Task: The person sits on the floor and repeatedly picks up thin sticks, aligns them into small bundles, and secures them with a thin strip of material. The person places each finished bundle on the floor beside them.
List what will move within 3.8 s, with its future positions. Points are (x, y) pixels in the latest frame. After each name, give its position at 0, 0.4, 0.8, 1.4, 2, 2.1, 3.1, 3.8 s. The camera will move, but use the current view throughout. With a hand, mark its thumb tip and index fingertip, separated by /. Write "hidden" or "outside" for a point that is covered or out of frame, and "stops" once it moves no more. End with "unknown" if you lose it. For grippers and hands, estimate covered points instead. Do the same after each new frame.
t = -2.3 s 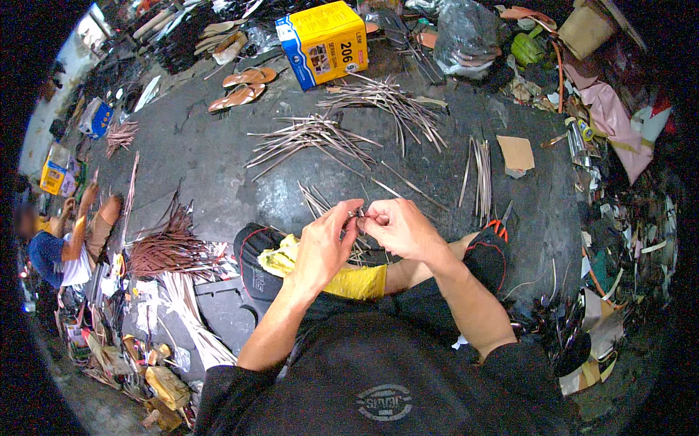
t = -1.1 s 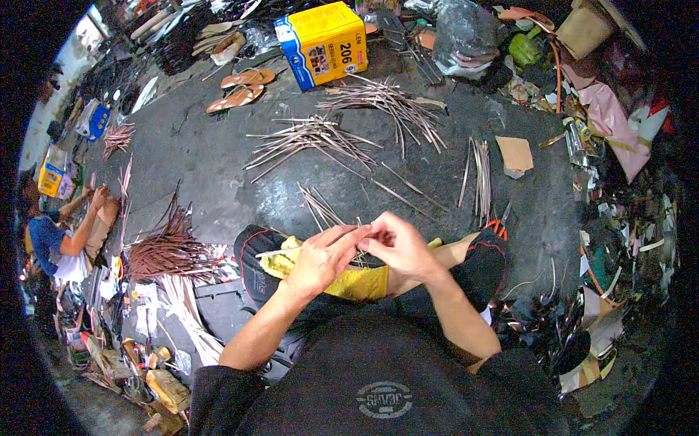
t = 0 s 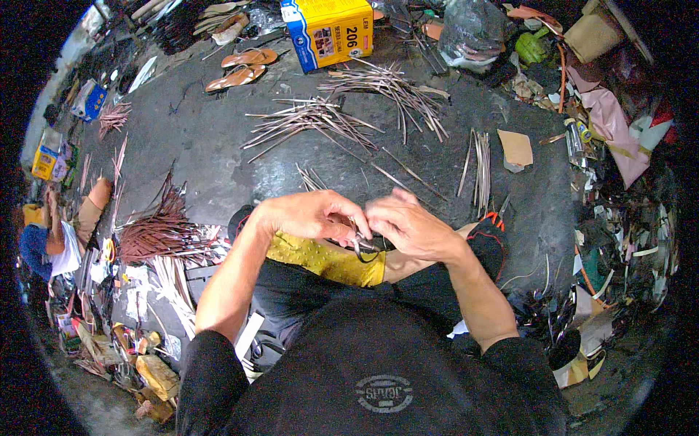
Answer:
knotted pair of pale strips: (358, 238) (385, 198) (385, 197) (377, 196) (375, 194) (376, 194) (363, 205) (355, 248)
left hand: (354, 239)/(370, 237) (371, 207)/(374, 194) (381, 215)/(385, 195) (369, 220)/(388, 197) (383, 215)/(386, 211) (382, 214)/(386, 211) (359, 224)/(367, 208) (356, 220)/(362, 237)
right hand: (372, 227)/(368, 219) (394, 223)/(390, 218) (391, 219)/(394, 209) (386, 222)/(388, 212) (389, 233)/(392, 228) (389, 233)/(391, 227) (373, 230)/(373, 219) (357, 260)/(363, 246)

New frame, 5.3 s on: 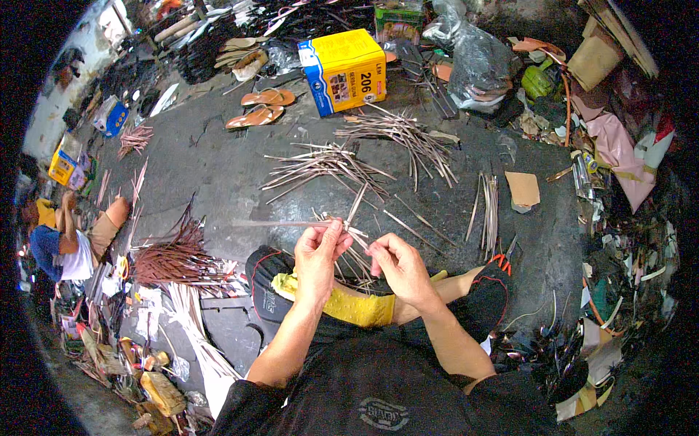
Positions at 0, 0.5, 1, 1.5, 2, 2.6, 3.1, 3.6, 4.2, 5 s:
knotted pair of pale strips: (341, 225) (354, 181) hidden hidden hidden hidden hidden hidden hidden hidden
thin pale flat strip: (413, 232) (413, 232) (413, 232) (411, 232) (400, 229) (342, 251) (351, 253) (354, 252) (331, 235) (370, 220)
thin pale flat strip: (424, 221) (424, 221) (424, 221) (424, 221) (424, 221) (424, 221) (424, 221) (424, 221) (407, 227) (414, 223)
left hand: (335, 225)/(339, 223) (328, 248)/(327, 234) (312, 254)/(315, 246) (373, 261)/(377, 257) (378, 244)/(378, 235) (348, 258)/(349, 249) (354, 258)/(355, 253) (348, 253)/(351, 254) (330, 220)/(337, 216) (383, 216)/(381, 217)
right hand: (372, 255)/(369, 248) (350, 202)/(353, 197) (368, 239)/(373, 239) (436, 235)/(440, 229) (425, 249)/(430, 243) (370, 267)/(374, 253) (370, 263)/(375, 256) (359, 261)/(367, 256) (410, 229)/(412, 224) (410, 224)/(415, 221)

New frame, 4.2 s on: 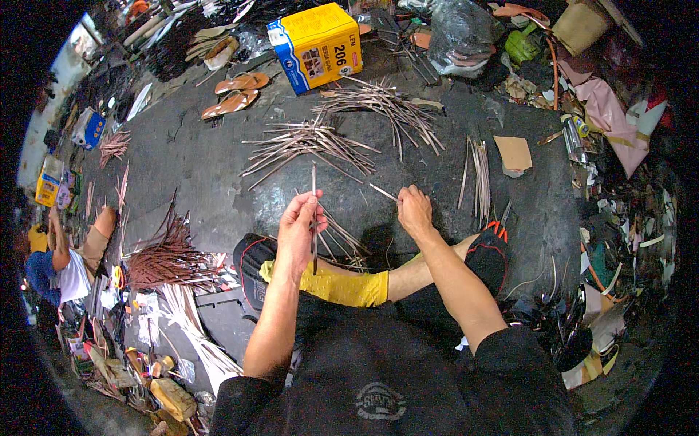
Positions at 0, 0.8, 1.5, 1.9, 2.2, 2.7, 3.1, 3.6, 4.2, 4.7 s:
thin pale flat strip: (315, 216) (356, 196) (365, 200) (361, 202) (361, 202) (363, 201) (370, 204) (363, 211) (444, 185) (423, 187)
thin pale flat strip: (395, 199) (402, 194) (404, 202) (409, 207) (409, 207) (409, 207) (409, 207) (409, 207) (406, 206) (375, 178)
left hand: (313, 200)/(319, 194) (368, 190)/(367, 191) (370, 189)/(365, 185) (273, 220)/(273, 218) (293, 222)/(294, 218) (357, 209)/(353, 203) (364, 225)/(359, 221) (365, 208)/(369, 209) (401, 194)/(390, 198) (374, 178)/(374, 179)
right hand: (399, 201)/(401, 195) (398, 196)/(402, 192) (399, 200)/(407, 198) (376, 224)/(380, 214) (367, 214)/(372, 213) (374, 214)/(375, 215) (365, 211)/(370, 215) (367, 222)/(370, 228) (443, 186)/(442, 187) (419, 188)/(423, 186)

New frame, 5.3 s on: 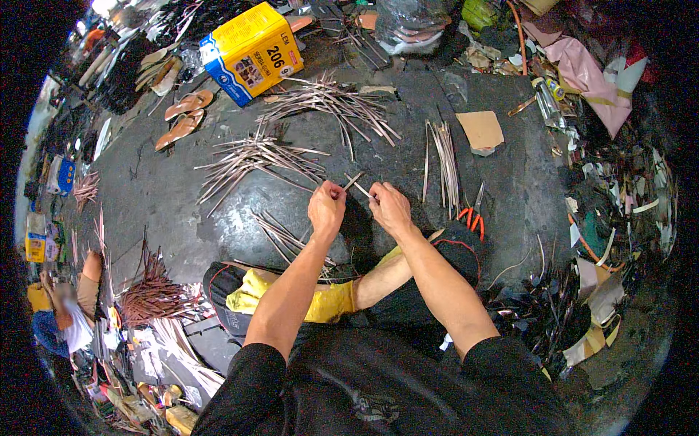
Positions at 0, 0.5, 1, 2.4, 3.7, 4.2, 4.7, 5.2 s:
narrow tying strip: hidden hidden hidden (286, 239) (278, 266) (339, 248) (296, 264) (306, 265)
left hand: (343, 192)/(337, 192) (302, 192)/(296, 187) (229, 257)/(231, 252) (242, 207)/(249, 197) (278, 242)/(289, 229) (299, 277)/(307, 273) (251, 237)/(259, 223) (284, 245)/(286, 238)
right hand: (373, 200)/(375, 195) (376, 196)/(383, 190) (321, 233)/(324, 229) (325, 268)/(327, 267) (322, 260)/(316, 246) (382, 214)/(372, 212) (342, 273)/(331, 265) (315, 263)/(310, 257)

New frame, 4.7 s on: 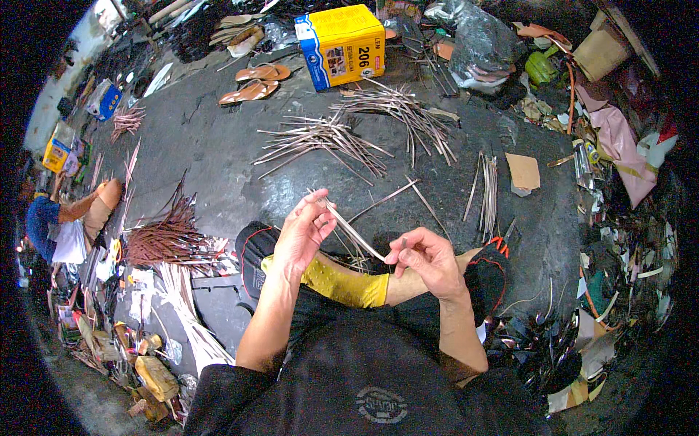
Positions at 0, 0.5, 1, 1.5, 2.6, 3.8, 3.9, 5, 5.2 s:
thin pale flat strip: (381, 202) (381, 202) (381, 202) (381, 202) (381, 202) (381, 202) (381, 202) (396, 192) (384, 194)
narrow tying strip: (356, 235) (365, 239) (366, 241) (366, 240) (385, 237) (365, 242) (368, 241) (419, 200) (412, 203)
left hand: (316, 201)/(325, 192) (350, 215)/(352, 210) (362, 229)/(368, 225) (365, 240)/(364, 238) (368, 265)/(366, 250) (360, 232)/(361, 232) (362, 231)/(364, 230) (409, 193)/(410, 184) (393, 194)/(389, 183)
right hand: (401, 251)/(393, 241) (376, 237)/(371, 232) (367, 241)/(364, 238) (368, 248)/(366, 245) (412, 222)/(407, 226) (369, 236)/(359, 244) (371, 236)/(361, 244) (426, 210)/(427, 210) (418, 216)/(419, 217)

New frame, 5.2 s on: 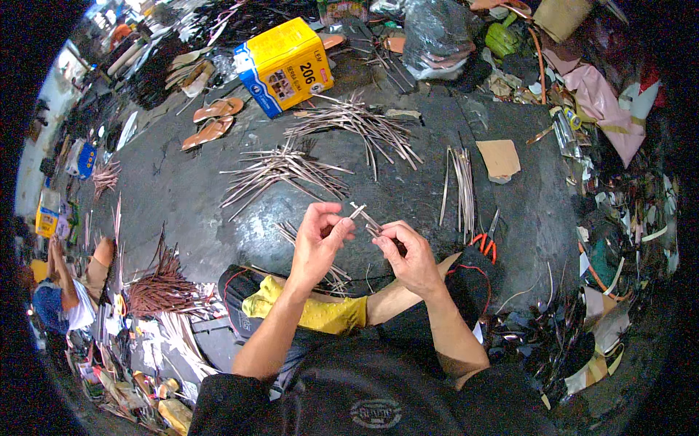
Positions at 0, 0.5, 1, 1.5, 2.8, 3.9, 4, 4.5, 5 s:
thin pale flat strip: (378, 229) (342, 274) (342, 268) (355, 277) (318, 263) (316, 282) (312, 276) (300, 268) (305, 267)
thin pale flat strip: (343, 221) (331, 250) (322, 249) (328, 253) (336, 251) (333, 270) (330, 263) (324, 253) (331, 251)
narrow tying strip: (371, 227) (339, 264) (347, 261) (329, 259) (331, 255) (331, 272) (328, 265) (321, 256) (327, 251)
left hand: (349, 222)/(345, 210) (330, 254)/(328, 247) (320, 250)/(324, 249) (325, 258)/(323, 259) (326, 261)/(322, 244) (328, 277)/(329, 264) (327, 272)/(326, 258) (320, 263)/(318, 248) (327, 257)/(323, 241)
right hand: (380, 240)/(382, 239) (351, 272)/(351, 270) (359, 272)/(358, 268) (337, 262)/(331, 266) (335, 263)/(339, 269) (331, 271)/(338, 274) (330, 264)/(337, 264) (323, 250)/(325, 249) (329, 244)/(337, 241)

